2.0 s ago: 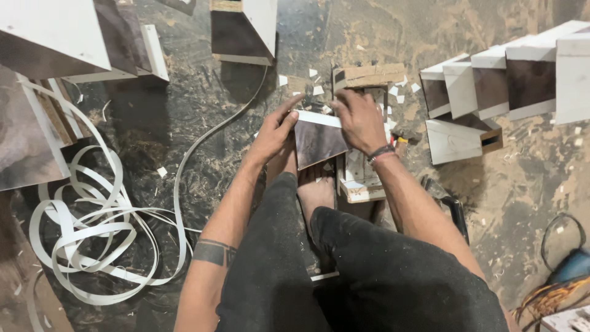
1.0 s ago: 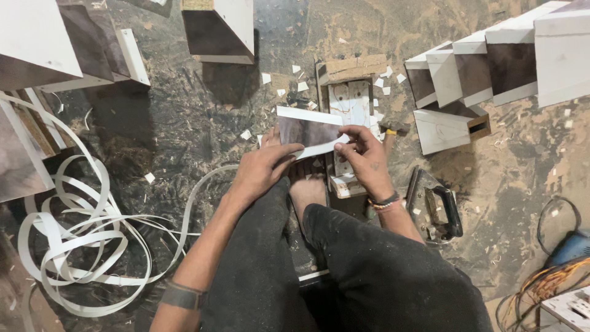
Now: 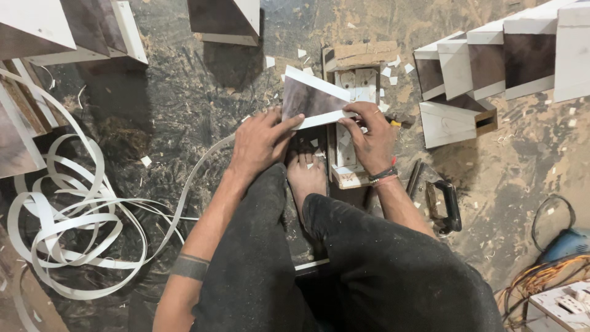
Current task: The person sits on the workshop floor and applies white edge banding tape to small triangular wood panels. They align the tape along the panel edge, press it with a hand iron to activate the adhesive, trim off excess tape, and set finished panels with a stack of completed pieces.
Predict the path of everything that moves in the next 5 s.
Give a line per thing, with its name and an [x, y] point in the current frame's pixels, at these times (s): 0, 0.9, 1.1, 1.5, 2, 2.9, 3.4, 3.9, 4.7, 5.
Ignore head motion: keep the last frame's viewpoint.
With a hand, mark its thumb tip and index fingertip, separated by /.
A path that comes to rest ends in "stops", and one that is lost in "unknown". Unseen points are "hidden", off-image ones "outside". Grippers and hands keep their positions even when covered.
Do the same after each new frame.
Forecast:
small tapered laminated wood box: [313, 99] [315, 96] [316, 94] [315, 93] [315, 92] [307, 83] stops
long white edge banding tape: [81, 218] [84, 217] [83, 217] [81, 224] [68, 226] [60, 229] [55, 231] [50, 232] [61, 230] [70, 226]
hand iron with black handle: [435, 201] [435, 201] [435, 201] [437, 196] [407, 161] [303, 136] [280, 140] [273, 142] [280, 142] [285, 140]
left hand: [292, 136]/[300, 117] [310, 132]/[319, 120] [310, 131]/[319, 120] [308, 132]/[319, 120] [310, 129]/[319, 120] [290, 133]/[289, 126] [279, 129]/[277, 126] [283, 128]/[281, 125] [271, 141]/[272, 124] [245, 153]/[240, 132]
right hand: [342, 120]/[348, 109] [345, 119]/[350, 107] [387, 128]/[393, 116] [450, 195]/[447, 197] [424, 149]/[426, 146] [323, 114]/[337, 106] [305, 112]/[323, 110] [304, 110]/[319, 104] [304, 113]/[317, 99] [305, 114]/[322, 107]

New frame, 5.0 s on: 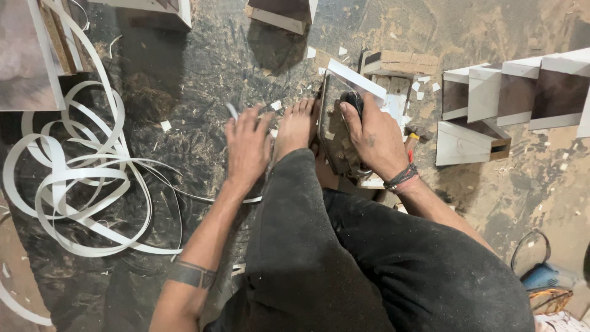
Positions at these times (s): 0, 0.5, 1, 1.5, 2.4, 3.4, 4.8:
small tapered laminated wood box: [351, 77] [351, 77] [351, 77] [351, 77] [340, 88] [352, 95] [350, 96]
hand iron with black handle: [344, 124] [349, 121] [410, 116] [397, 113] [380, 120] [436, 210] [435, 191]
left hand: [269, 137]/[268, 115] [298, 132]/[296, 122] [291, 133]/[293, 126] [293, 121]/[292, 109] [316, 123]/[310, 116] [324, 129]/[321, 118] [324, 128]/[324, 114]
right hand: [345, 108]/[360, 105] [340, 108]/[355, 104] [328, 106]/[343, 110] [327, 108]/[341, 113] [365, 119]/[383, 115] [431, 203]/[445, 198] [374, 122]/[376, 107]

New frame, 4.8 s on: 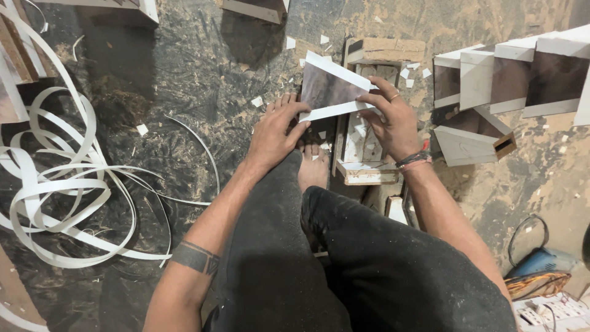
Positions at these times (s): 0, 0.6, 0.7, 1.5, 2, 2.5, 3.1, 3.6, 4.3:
small tapered laminated wood box: [331, 89] [331, 89] [330, 89] [345, 92] [317, 91] [333, 89] [330, 90] stops
left hand: [307, 124]/[306, 109] [309, 130]/[294, 96] [310, 130]/[299, 100] [293, 136]/[298, 119] [300, 131]/[297, 118] [299, 118]/[292, 90] [299, 128]/[299, 115] [302, 115]/[301, 102] [298, 112]/[294, 99]
right hand: [359, 114]/[360, 98] [367, 114]/[366, 99] [371, 89]/[374, 77] [255, 105]/[258, 58] [321, 100]/[321, 57] [245, 139]/[233, 98] [365, 84]/[386, 50] [363, 105]/[362, 105] [363, 101]/[358, 100]

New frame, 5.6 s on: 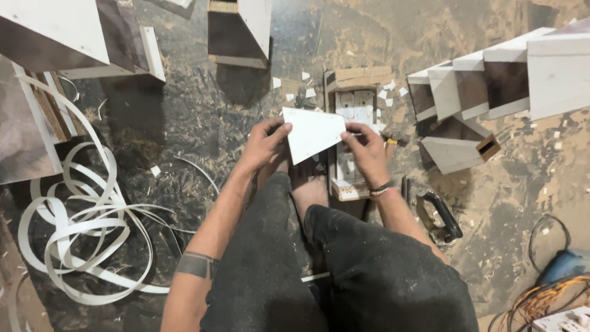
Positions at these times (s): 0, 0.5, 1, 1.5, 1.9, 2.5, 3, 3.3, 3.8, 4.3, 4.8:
long white edge banding tape: [88, 224] [88, 224] [88, 224] [88, 224] [88, 224] [88, 224] [88, 224] [90, 223] [119, 203] [135, 183] [140, 182]
left hand: [291, 125]/[293, 122] [295, 129]/[298, 120] [280, 120]/[284, 118] [295, 122]/[299, 121] [280, 126]/[286, 127] [289, 135]/[291, 131] [208, 163]/[180, 163] [226, 148]/[225, 137] [293, 136]/[292, 124] [272, 113]/[285, 94] [283, 118]/[294, 96]
right hand: [343, 136]/[345, 128] [346, 141]/[350, 134] [335, 135]/[342, 118] [354, 131]/[356, 128] [331, 126]/[341, 111] [340, 135]/[345, 124] [339, 132]/[344, 120] [346, 134]/[356, 121] [354, 130]/[354, 131] [350, 119]/[359, 115] [340, 119]/[343, 111]

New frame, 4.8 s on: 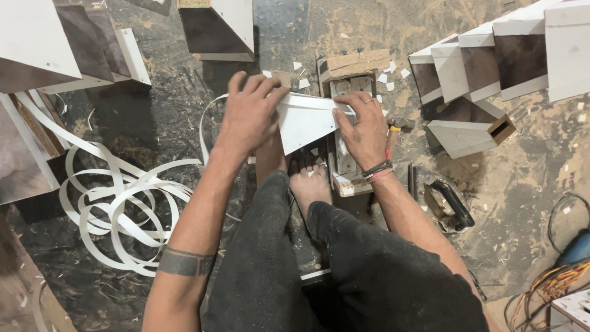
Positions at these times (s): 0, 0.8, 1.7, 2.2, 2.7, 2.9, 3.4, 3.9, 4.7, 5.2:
small tapered laminated wood box: [305, 123] [314, 123] [314, 123] [306, 125] [294, 129] [290, 131] [256, 148] stops
long white edge banding tape: [124, 203] [127, 200] [118, 209] [107, 215] [106, 223] [106, 222] [101, 222] [104, 222] [104, 221] [110, 222]
hand iron with black handle: [442, 203] [442, 203] [437, 199] [416, 155] [365, 134] [355, 125] [317, 115] [356, 121] [298, 109] [299, 108]
left hand: [276, 113]/[286, 89] [310, 110]/[309, 101] [309, 104]/[311, 99] [310, 100]/[316, 97] [311, 98]/[316, 97] [314, 102]/[318, 95] [283, 99]/[283, 90] [279, 96]/[284, 93] [274, 91]/[270, 88] [280, 90]/[275, 87]
right hand: [337, 111]/[339, 101] [364, 127]/[369, 114] [448, 193]/[450, 194] [429, 147]/[433, 139] [374, 111]/[384, 106] [360, 100]/[374, 99] [312, 83]/[330, 82] [362, 94]/[376, 85] [295, 76]/[314, 75] [297, 73]/[318, 71]

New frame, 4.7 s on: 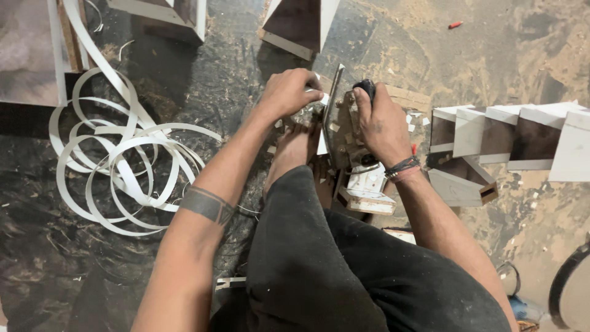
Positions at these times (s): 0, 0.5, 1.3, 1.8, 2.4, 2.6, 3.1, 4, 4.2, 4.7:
small tapered laminated wood box: [323, 142] [323, 142] [323, 142] [323, 142] [336, 146] [337, 146] [339, 147] [368, 130] [382, 135] [401, 138]
hand iron with black handle: [350, 120] [348, 120] [349, 121] [350, 122] [355, 123] [355, 124] [356, 124] [381, 143] [396, 155] [422, 223]
left hand: [321, 96]/[317, 92] [324, 97]/[319, 93] [286, 96]/[293, 91] [303, 140]/[305, 132] [303, 152]/[304, 146] [302, 151]/[304, 145] [302, 152]/[303, 146] [332, 101]/[332, 94] [331, 103]/[331, 96] [346, 117]/[356, 108]
right hand: [358, 91]/[370, 96] [359, 89]/[374, 94] [357, 89]/[371, 94] [357, 90]/[368, 96] [353, 89]/[359, 99] [353, 90]/[358, 101] [353, 89]/[355, 102] [382, 116]/[390, 124] [396, 133]/[404, 138] [423, 213]/[422, 208]

